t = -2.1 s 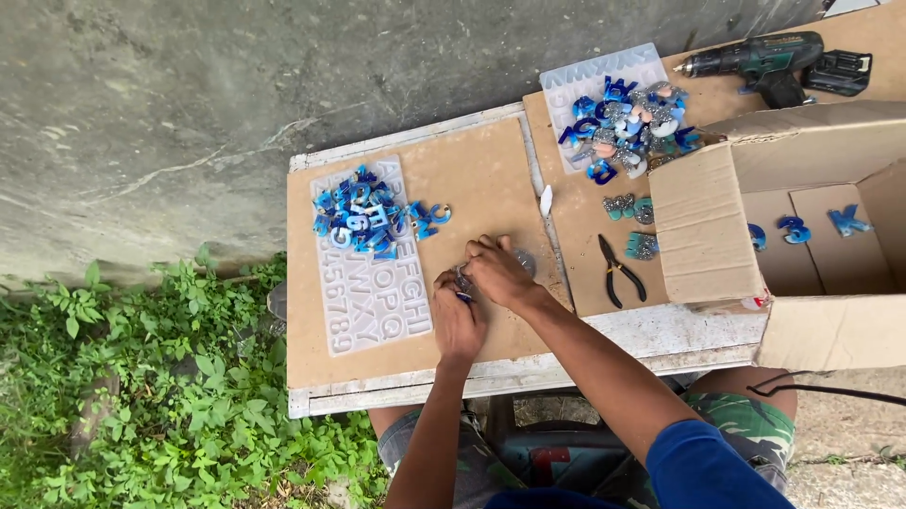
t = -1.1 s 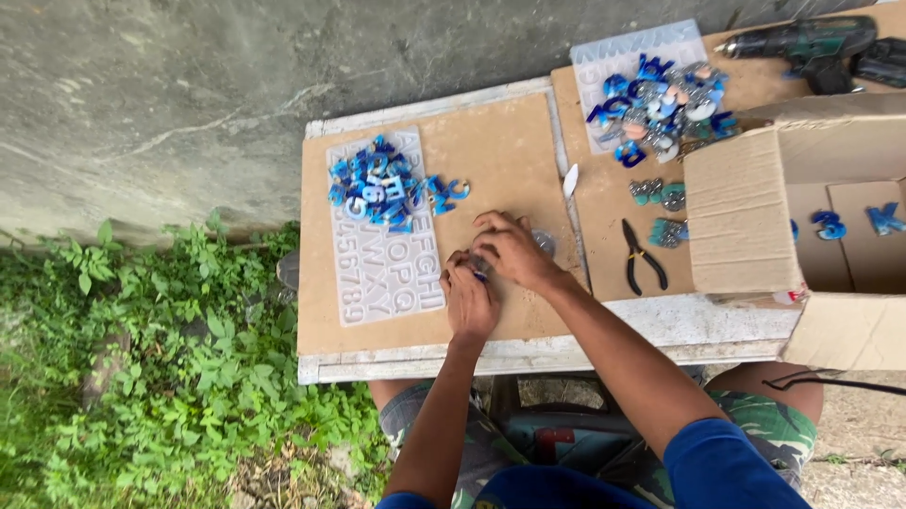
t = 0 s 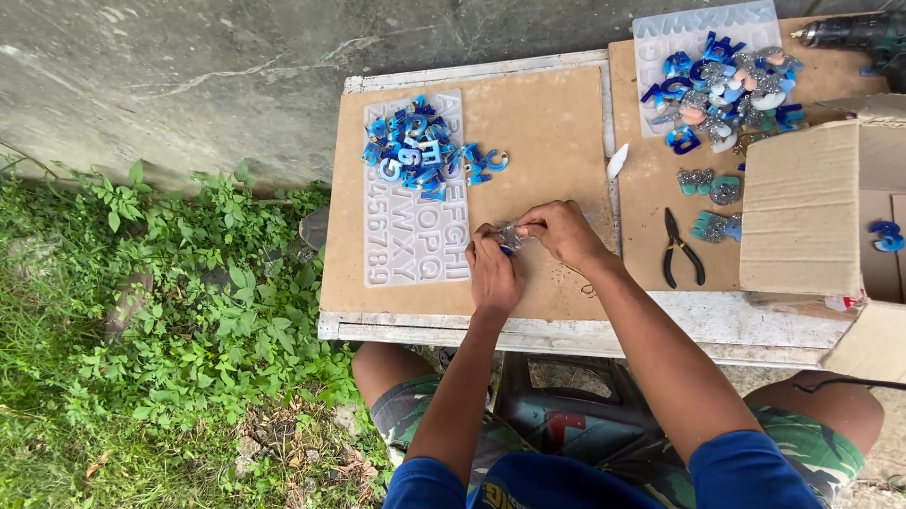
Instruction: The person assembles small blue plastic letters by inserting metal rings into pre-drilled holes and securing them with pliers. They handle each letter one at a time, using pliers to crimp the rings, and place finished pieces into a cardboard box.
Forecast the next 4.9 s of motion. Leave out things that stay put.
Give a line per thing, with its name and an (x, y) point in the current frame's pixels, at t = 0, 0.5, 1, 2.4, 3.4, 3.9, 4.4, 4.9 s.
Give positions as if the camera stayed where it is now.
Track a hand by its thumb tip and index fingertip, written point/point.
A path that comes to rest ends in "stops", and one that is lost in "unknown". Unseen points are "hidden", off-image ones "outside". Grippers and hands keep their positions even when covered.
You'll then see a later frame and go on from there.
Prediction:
left hand: (511, 259)/(503, 248) (510, 260)/(503, 249) (510, 260)/(503, 248) (511, 260)/(503, 250) (512, 259)/(504, 249) (510, 259)/(502, 248) (529, 264)/(511, 244) (498, 231)/(523, 234)
right hand: (524, 236)/(518, 235) (529, 225)/(525, 220) (537, 225)/(534, 221) (569, 233)/(572, 230) (564, 235)/(567, 234) (565, 233)/(568, 232) (570, 218)/(573, 218) (564, 229)/(565, 232)

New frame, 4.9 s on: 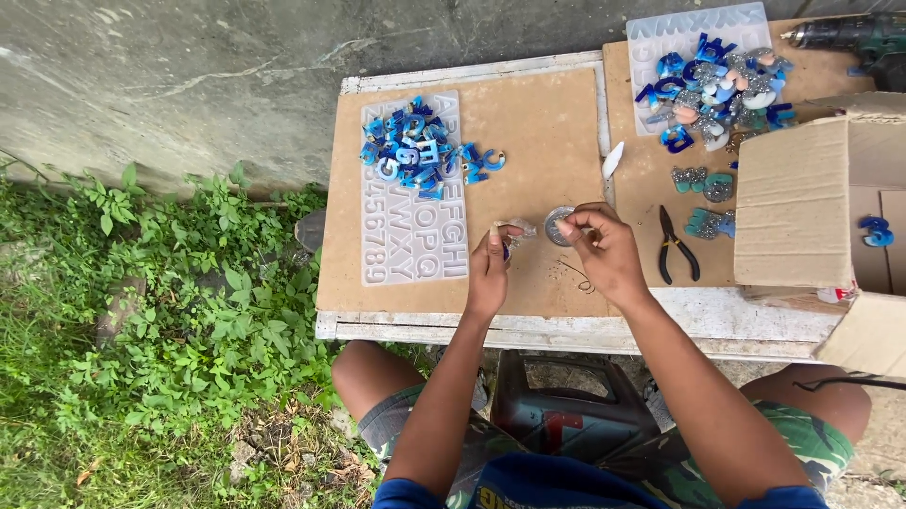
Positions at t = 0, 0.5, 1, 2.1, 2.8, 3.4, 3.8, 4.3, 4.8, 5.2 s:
blue resin letter: (507, 253) (531, 256) (533, 257) (532, 256) hidden hidden (534, 247) stops
left hand: (497, 227)/(522, 230) (518, 226)/(536, 243) (518, 226)/(536, 244) (520, 226)/(537, 246) (551, 254)/(537, 258) (543, 248)/(529, 253) (518, 234)/(526, 238) (536, 235)/(528, 232) (555, 255)/(538, 243) (555, 256)/(539, 239)
right hand: (562, 224)/(564, 227) (548, 248)/(551, 255) (550, 248)/(555, 256) (544, 250)/(553, 258) (543, 250)/(543, 257) (542, 251)/(542, 254) (547, 243)/(549, 255) (555, 241)/(554, 258) (553, 252)/(549, 254) (555, 254)/(553, 257)

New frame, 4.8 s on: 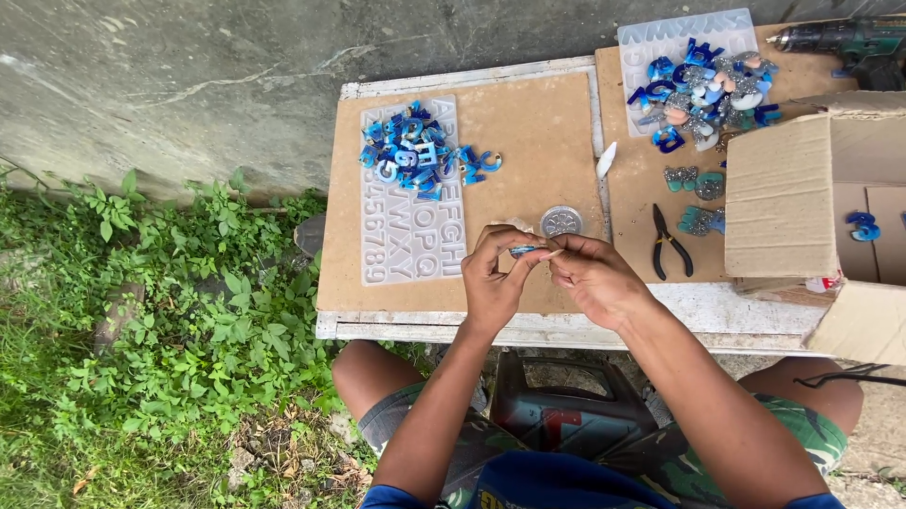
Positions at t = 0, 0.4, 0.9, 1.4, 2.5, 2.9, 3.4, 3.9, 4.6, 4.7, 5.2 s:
blue resin letter: (524, 250) (525, 247) (519, 243) (518, 238) (521, 238) (520, 237) (526, 236) (526, 239) (536, 235) stops
black and yellow pliers: (664, 236) (664, 236) (664, 236) (665, 236) (566, 264) (564, 260) (567, 258) (568, 263) (577, 257) stops
left hand: (551, 252)/(534, 241) (551, 254)/(535, 237) (522, 231)/(508, 227) (507, 236)/(509, 223) (536, 239)/(525, 227) (535, 238)/(526, 228) (537, 239)/(526, 227) (540, 250)/(527, 220) (547, 252)/(520, 195) (527, 233)/(518, 199) (542, 240)/(554, 223)
right hand: (548, 251)/(545, 253) (551, 253)/(549, 256) (574, 229)/(561, 245) (654, 245)/(679, 248) (564, 272)/(548, 282) (563, 267)/(551, 282) (564, 264)/(557, 287) (567, 265)/(569, 298) (579, 263)/(575, 302) (580, 263)/(576, 299) (580, 260)/(577, 293)

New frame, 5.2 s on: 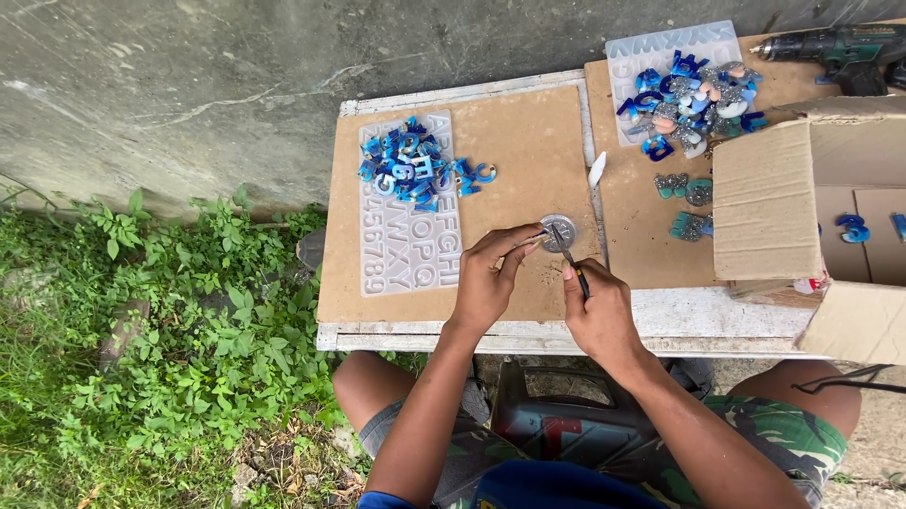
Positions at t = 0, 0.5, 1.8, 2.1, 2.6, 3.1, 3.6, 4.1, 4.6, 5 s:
blue resin letter: (532, 239) (535, 241) (541, 233) (543, 233) (544, 235) (551, 233) (557, 231) stops
black and yellow pliers: (569, 259) (573, 261) (580, 257) (581, 258) (582, 260) (590, 256) stops
left hand: (532, 245)/(543, 229) (522, 227)/(528, 224) (521, 220)/(530, 212) (546, 238)/(530, 207) (533, 218)/(532, 214) (554, 236)/(550, 214) (559, 240)/(568, 215) (552, 234)/(541, 212) (543, 216)/(549, 223) (562, 243)/(571, 220)
right hand: (571, 264)/(569, 297) (574, 262)/(571, 293) (580, 262)/(577, 290) (581, 265)/(578, 291) (582, 265)/(579, 293) (590, 265)/(583, 293) (592, 265)/(585, 294) (590, 271)/(585, 294) (590, 273)/(584, 291) (593, 270)/(588, 297)

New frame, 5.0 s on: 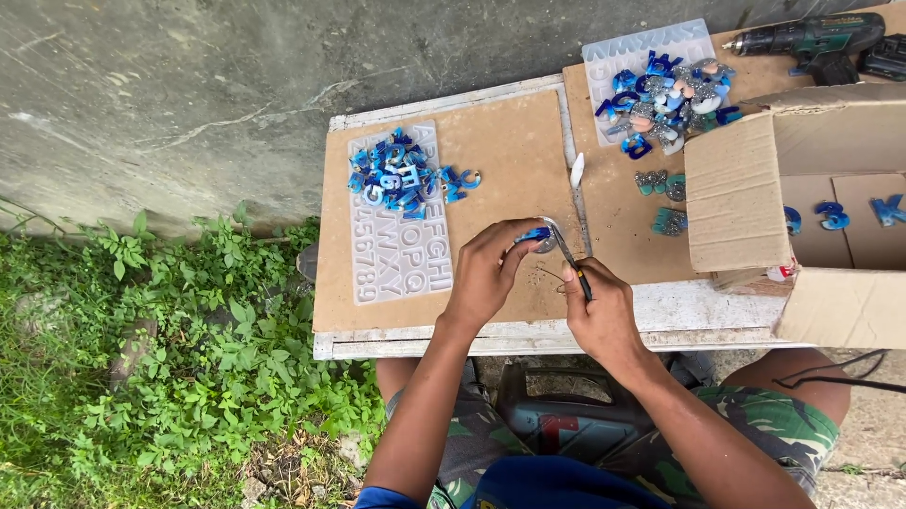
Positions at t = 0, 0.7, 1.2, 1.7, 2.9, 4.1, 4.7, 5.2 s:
left hand: (537, 243)/(544, 221) (537, 243)/(532, 212) (519, 220)/(522, 222) (529, 239)/(527, 207) (518, 217)/(536, 227) (543, 214)/(533, 263) (532, 231)/(534, 259) (535, 250)/(548, 235)

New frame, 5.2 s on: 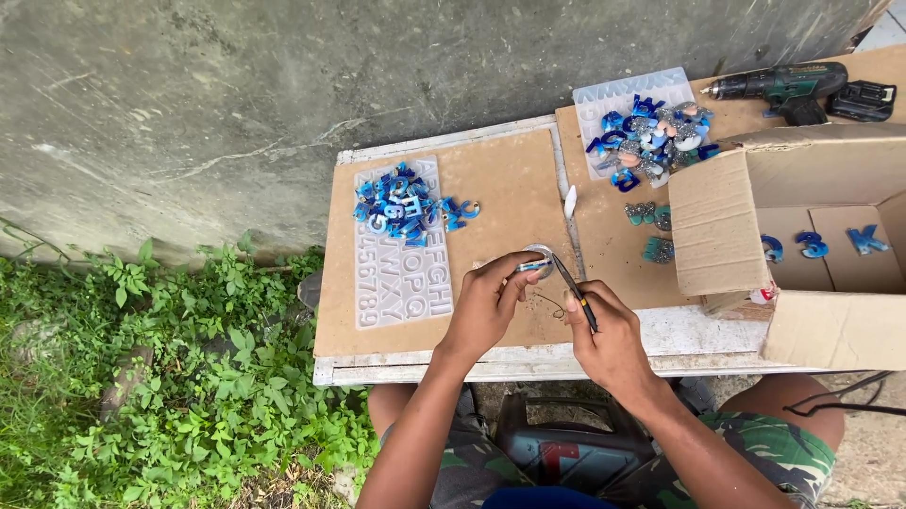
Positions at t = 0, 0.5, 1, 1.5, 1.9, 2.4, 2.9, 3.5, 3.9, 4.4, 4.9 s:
blue resin letter: (534, 264) (511, 258) (518, 274) (530, 287) (530, 293) (540, 297) (535, 266) (530, 272) (529, 277) (523, 279) (517, 278)
black and yellow pliers: (575, 290) (581, 287) (572, 284) (574, 290) (576, 297) (579, 301) (597, 265) (631, 277) (605, 258) (577, 280) (630, 277)
left hand: (532, 271)/(544, 257) (507, 261)/(521, 255) (505, 267)/(526, 295) (522, 275)/(532, 308) (522, 280)/(530, 315) (533, 284)/(541, 313) (520, 273)/(545, 282) (533, 275)/(554, 278) (515, 281)/(533, 272) (510, 279)/(522, 278) (522, 286)/(516, 280)
right hand: (572, 297)/(570, 326) (576, 292)/(556, 301) (570, 291)/(553, 291) (573, 304)/(572, 306) (572, 318)/(587, 319) (574, 320)/(591, 324) (595, 270)/(589, 290) (620, 292)/(639, 296) (620, 262)/(600, 272) (572, 291)/(553, 289) (610, 293)/(634, 301)

